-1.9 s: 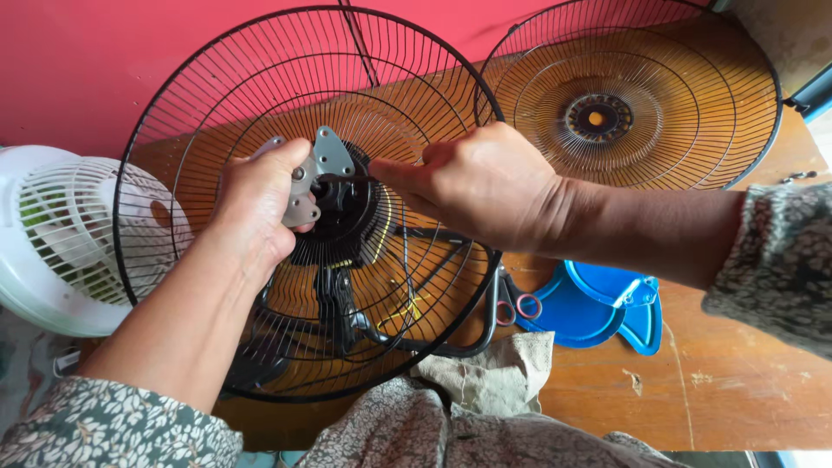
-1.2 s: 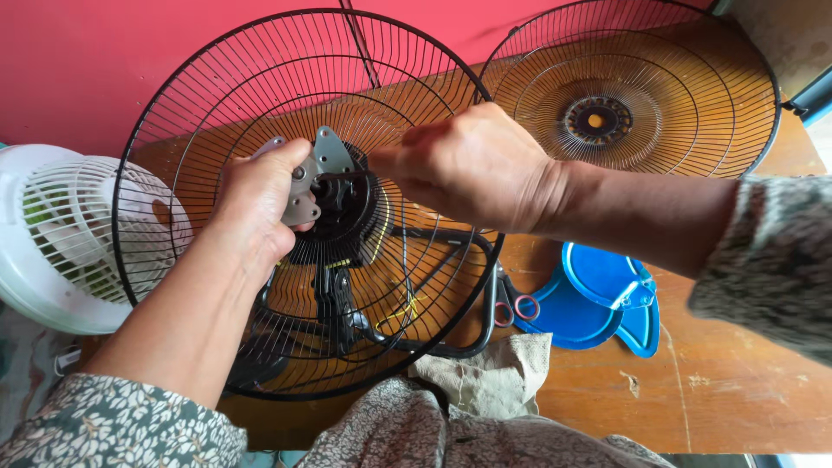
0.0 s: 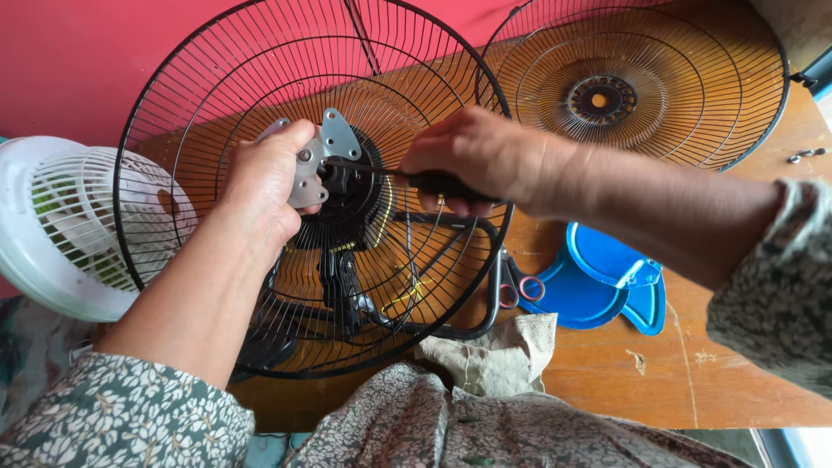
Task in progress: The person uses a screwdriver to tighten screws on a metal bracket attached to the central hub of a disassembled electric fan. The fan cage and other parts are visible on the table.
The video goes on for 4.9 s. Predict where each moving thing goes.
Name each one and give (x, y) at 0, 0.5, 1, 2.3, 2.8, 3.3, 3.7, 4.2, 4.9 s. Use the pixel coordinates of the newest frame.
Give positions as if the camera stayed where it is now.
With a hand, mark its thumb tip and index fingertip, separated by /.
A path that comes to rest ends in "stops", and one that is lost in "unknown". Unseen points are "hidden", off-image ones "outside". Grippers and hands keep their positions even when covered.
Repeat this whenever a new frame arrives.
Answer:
black-handled screwdriver: (410, 177) (409, 161) (381, 147) (508, 44) (414, 190) (428, 175) (413, 178) (413, 133) (392, 137)
three-armed metal bracket: (306, 156) (307, 160) (306, 162) (299, 155) (320, 156) (326, 161) (317, 156) (293, 156) (304, 157)
black electric fan with rear cage: (335, 205) (335, 205) (336, 211) (332, 208) (341, 216) (344, 221) (353, 215) (339, 214) (342, 217)
left hand: (307, 123)/(312, 137) (310, 122)/(315, 135) (303, 125)/(311, 135) (289, 116)/(303, 137) (296, 128)/(312, 145) (293, 132)/(319, 149) (277, 127)/(298, 146) (255, 126)/(289, 146) (268, 130)/(296, 150)
right hand: (406, 164)/(402, 190) (426, 179)/(413, 151) (422, 148)/(387, 138) (480, 76)/(487, 74) (434, 202)/(427, 192) (441, 188)/(441, 185) (437, 210)/(432, 192) (352, 161)/(384, 145) (334, 153)/(337, 151)

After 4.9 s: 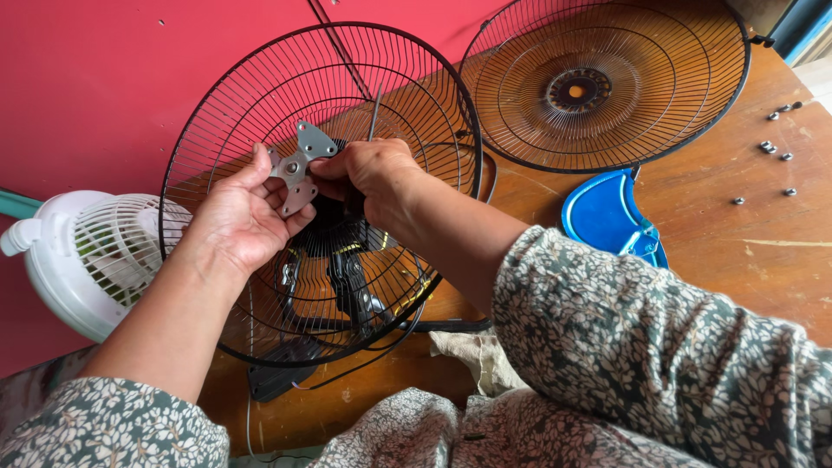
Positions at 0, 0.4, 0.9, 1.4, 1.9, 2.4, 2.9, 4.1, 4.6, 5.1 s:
black-handled screwdriver: (369, 138) (381, 130) (385, 115) (384, 120) (374, 106) (365, 126) (363, 133) (350, 136) (367, 143) (369, 142)
three-armed metal bracket: (293, 168) (304, 167) (306, 165) (300, 168) (295, 168) (297, 176) (290, 189) (297, 179) (293, 188) (291, 182)
left hand: (256, 146)/(285, 162) (285, 154)/(301, 163) (287, 172)/(293, 169) (288, 168)/(287, 159) (282, 171)/(291, 151) (283, 178)/(287, 168) (277, 187)/(277, 175) (283, 173)/(296, 168) (275, 171)/(287, 169) (277, 167)/(291, 164)
right hand: (317, 159)/(320, 157) (334, 151)/(338, 150) (347, 138)/(353, 140) (345, 147)/(353, 143) (332, 136)/(349, 134) (323, 156)/(330, 154) (317, 156)/(338, 152) (316, 160)/(330, 150) (326, 160)/(342, 153) (323, 158)/(354, 150)

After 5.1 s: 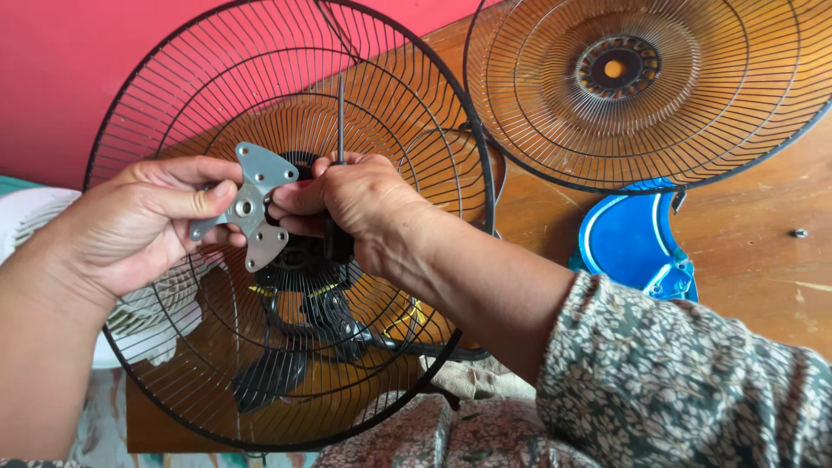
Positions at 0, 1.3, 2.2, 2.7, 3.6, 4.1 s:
left hand: (224, 190)/(245, 182) (234, 188)/(245, 176) (222, 192)/(239, 176) (214, 184)/(227, 170) (250, 191)/(269, 173) (252, 189)/(273, 170)
right hand: (279, 186)/(320, 173) (281, 185)/(311, 178) (281, 180)/(299, 168) (275, 179)/(305, 169) (281, 185)/(318, 162) (282, 187)/(309, 167)

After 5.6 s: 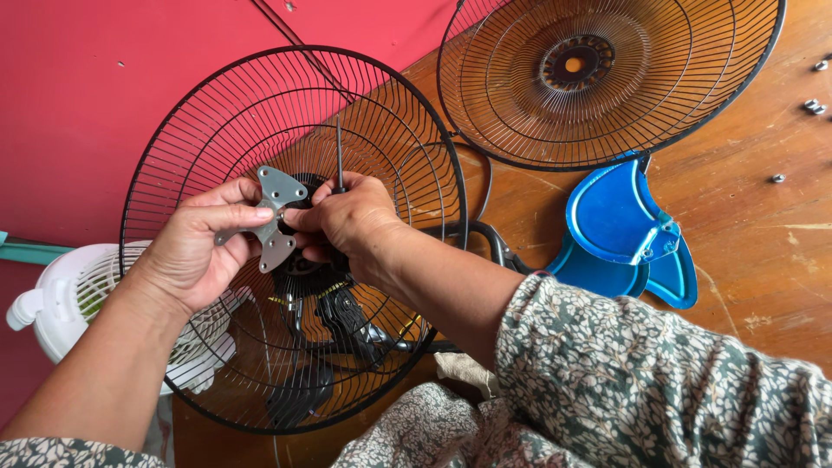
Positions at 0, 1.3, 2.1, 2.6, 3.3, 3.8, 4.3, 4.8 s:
black-handled screwdriver: (339, 190) (336, 183) (364, 210) (323, 181) (326, 188) (329, 203) (343, 185) (347, 190)
three-armed metal bracket: (269, 217) (269, 217) (270, 218) (275, 222) (275, 218) (287, 223) (295, 203) (285, 210)
black electric fan with rear cage: (304, 261) (304, 261) (304, 261) (308, 268) (292, 276) (289, 289) (308, 276) (297, 281)
left hand: (262, 212)/(278, 194) (273, 213)/(269, 201) (270, 214)/(271, 201) (271, 217)/(267, 201) (247, 211)/(248, 203) (261, 223)/(257, 206) (255, 213)/(264, 206) (242, 221)/(264, 218)
right hand: (285, 214)/(320, 199) (318, 211)/(351, 196) (368, 226)/(354, 202) (292, 211)/(304, 214) (304, 205)/(309, 204) (311, 216)/(311, 216) (329, 196)/(333, 205) (335, 204)/(328, 207)

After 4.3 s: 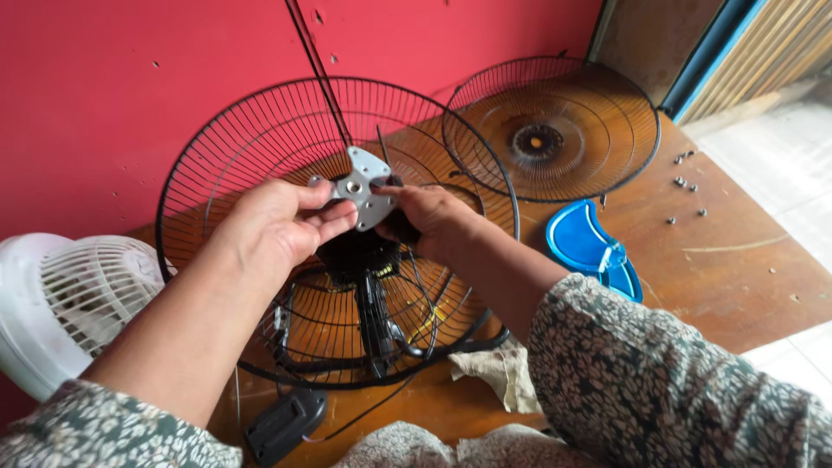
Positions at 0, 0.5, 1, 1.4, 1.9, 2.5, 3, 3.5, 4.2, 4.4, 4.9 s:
black-handled screwdriver: (393, 181) (396, 184) (391, 186) (386, 180) (392, 184) (394, 187) (394, 193) (378, 152) (375, 137) (390, 146) (395, 181)
black electric fan with rear cage: (355, 247) (354, 242) (356, 238) (353, 233) (357, 233) (357, 235) (356, 246) (350, 229) (351, 225) (354, 231) (353, 235)
left hand: (325, 186)/(327, 185) (330, 181)/(340, 187) (345, 188)/(347, 192) (321, 185)/(328, 188) (338, 189)/(336, 187) (353, 191)/(355, 187) (328, 182)/(330, 185) (344, 209)/(355, 206) (334, 174)/(335, 192) (345, 174)/(342, 195) (346, 176)/(354, 186)
right hand: (380, 188)/(378, 197) (384, 194)/(376, 197) (380, 198)/(372, 197) (372, 196)/(369, 201) (374, 201)/(366, 205) (378, 202)/(373, 203) (376, 201)/(376, 211) (375, 174)/(377, 176) (356, 164)/(365, 170) (375, 173)/(384, 173) (389, 213)/(390, 214)

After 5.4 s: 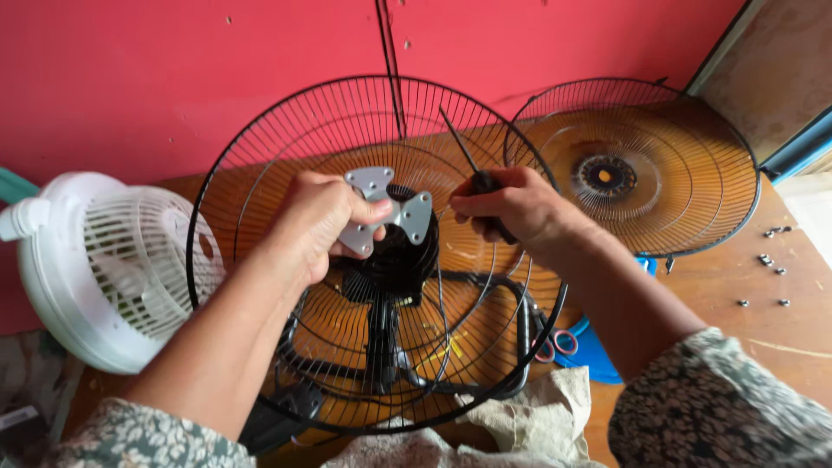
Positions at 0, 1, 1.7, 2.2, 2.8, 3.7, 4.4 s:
black-handled screwdriver: (480, 179) (460, 183) (437, 186) (484, 146) (452, 179) (430, 230) (449, 224)
three-armed metal bracket: (383, 209) (382, 207) (379, 208) (357, 157) (381, 137) (387, 178) (389, 195)
black electric fan with rear cage: (386, 261) (381, 257) (380, 262) (382, 222) (389, 212) (384, 247) (379, 257)
left hand: (387, 208)/(380, 206) (368, 208)/(376, 205) (372, 186)/(376, 189) (334, 155)/(343, 151) (355, 127)/(362, 133) (386, 165)/(382, 173) (383, 183)/(383, 188)
right hand: (456, 199)/(452, 204) (437, 203)/(437, 197) (416, 209)/(416, 200) (439, 164)/(450, 161) (416, 165)/(425, 162) (405, 202)/(409, 200) (409, 214)/(414, 210)

